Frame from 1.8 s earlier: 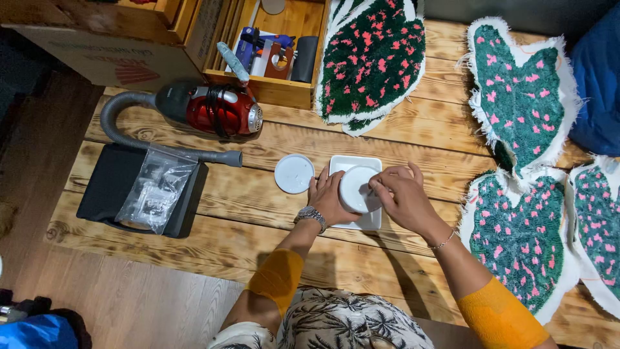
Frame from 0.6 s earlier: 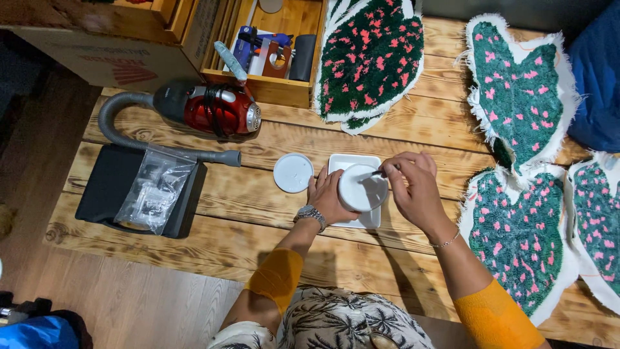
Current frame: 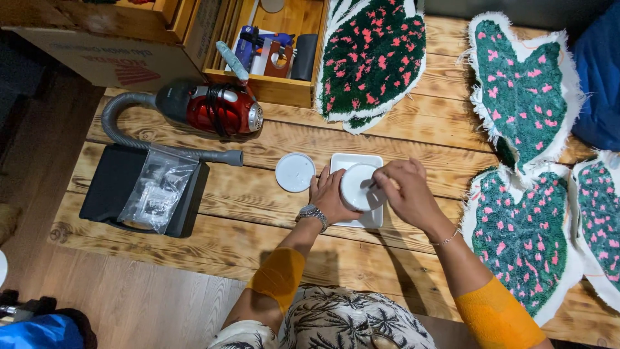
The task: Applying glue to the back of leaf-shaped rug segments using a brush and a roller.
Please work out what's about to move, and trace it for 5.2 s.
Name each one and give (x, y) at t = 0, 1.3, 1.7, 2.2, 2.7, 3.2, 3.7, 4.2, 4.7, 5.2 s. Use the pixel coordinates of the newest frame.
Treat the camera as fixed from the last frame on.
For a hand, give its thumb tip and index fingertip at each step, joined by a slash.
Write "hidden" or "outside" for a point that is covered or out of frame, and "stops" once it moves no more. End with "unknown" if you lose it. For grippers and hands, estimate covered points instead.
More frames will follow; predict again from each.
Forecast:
thin black-handled brush: (373, 184) (379, 185) (375, 187) (379, 171) (373, 188) (384, 176) (364, 183) (370, 171) (359, 176) (366, 188)
right hand: (379, 179)/(377, 180) (381, 180)/(382, 180) (379, 183)/(377, 183) (391, 168)/(388, 170) (378, 185)/(376, 184) (384, 175)/(385, 174) (366, 185)/(363, 184) (372, 173)/(375, 171) (363, 180)/(361, 177) (368, 188)/(367, 187)

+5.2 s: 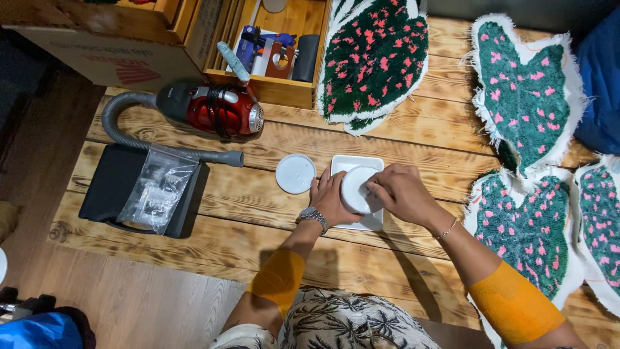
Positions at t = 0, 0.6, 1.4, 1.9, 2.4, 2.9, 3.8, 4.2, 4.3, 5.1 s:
thin black-handled brush: (369, 189) (375, 165) (377, 189) (379, 179) (376, 171) (365, 170) (364, 171) (372, 170) (366, 186) (372, 188)
right hand: (371, 189)/(370, 188) (378, 164)/(379, 160) (379, 187)/(380, 184) (380, 181)/(384, 178) (377, 172)/(380, 169) (373, 170)/(371, 167) (369, 173)/(368, 169) (375, 172)/(375, 168) (372, 183)/(369, 181) (375, 184)/(374, 184)

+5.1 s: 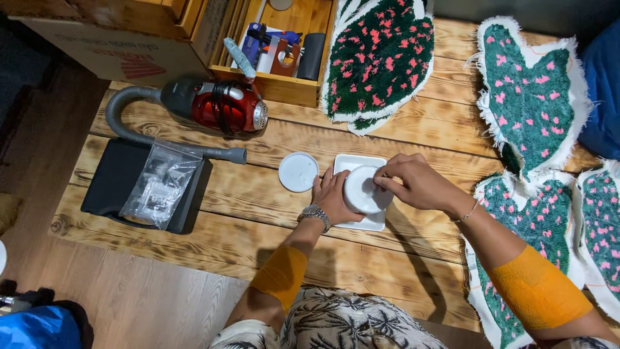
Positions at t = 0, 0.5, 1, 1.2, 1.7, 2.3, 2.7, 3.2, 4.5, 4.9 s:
thin black-handled brush: (376, 187) (372, 168) (375, 183) (368, 183) (377, 172) (387, 182) (378, 187) (379, 174) (381, 176) (372, 189)
right hand: (379, 183)/(377, 183) (377, 173)/(377, 168) (380, 183)/(376, 180) (372, 183)/(367, 180) (379, 173)/(381, 170) (393, 185)/(391, 181) (381, 187)/(380, 185) (386, 174)/(383, 170) (385, 176)/(387, 178) (375, 188)/(377, 189)

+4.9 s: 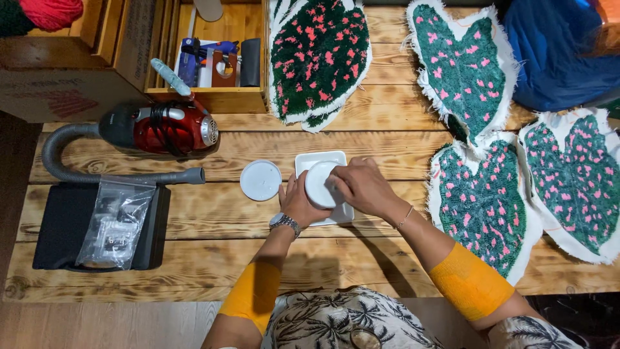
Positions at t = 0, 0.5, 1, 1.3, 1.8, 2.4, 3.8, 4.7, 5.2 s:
thin black-handled brush: (331, 183) (333, 168) (330, 183) (331, 185) (337, 166) (339, 166) (332, 181) (337, 181) (333, 167)
right hand: (334, 182)/(337, 182) (338, 165)/(336, 163) (333, 182)/(332, 180) (333, 183)/(332, 181) (339, 163)/(340, 160) (340, 166)/(340, 165) (333, 179)/(333, 179) (339, 179)/(341, 177) (341, 163)/(338, 164)

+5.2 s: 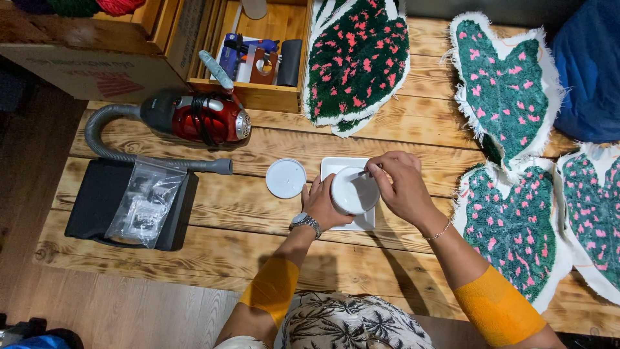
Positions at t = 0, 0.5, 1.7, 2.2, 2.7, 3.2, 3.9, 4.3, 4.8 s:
thin black-handled brush: (363, 174) (361, 189) (374, 173) (374, 173) (361, 164) (345, 169) (367, 175) (372, 175) (372, 177)
right hand: (372, 170)/(368, 171) (362, 187)/(362, 187) (376, 171)/(375, 170) (378, 172)/(378, 168) (368, 159)/(368, 158) (350, 166)/(350, 166) (370, 174)/(374, 173) (376, 176)/(376, 172) (377, 177)/(375, 173)

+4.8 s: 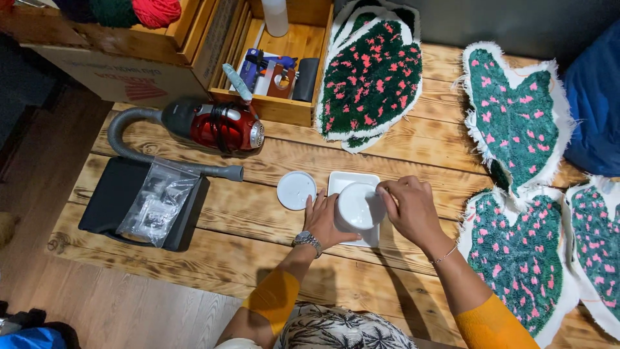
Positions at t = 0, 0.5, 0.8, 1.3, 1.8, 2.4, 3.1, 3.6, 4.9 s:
thin black-handled brush: (376, 194) (366, 204) (367, 207) (375, 195) (387, 191) (372, 198) (370, 193) (372, 206) (371, 191)
right hand: (381, 194)/(379, 190) (370, 199)/(368, 197) (369, 202)/(368, 201) (388, 186)/(382, 187) (419, 182)/(409, 182) (380, 196)/(377, 196) (382, 188)/(378, 186) (375, 204)/(376, 201) (378, 189)/(375, 187)

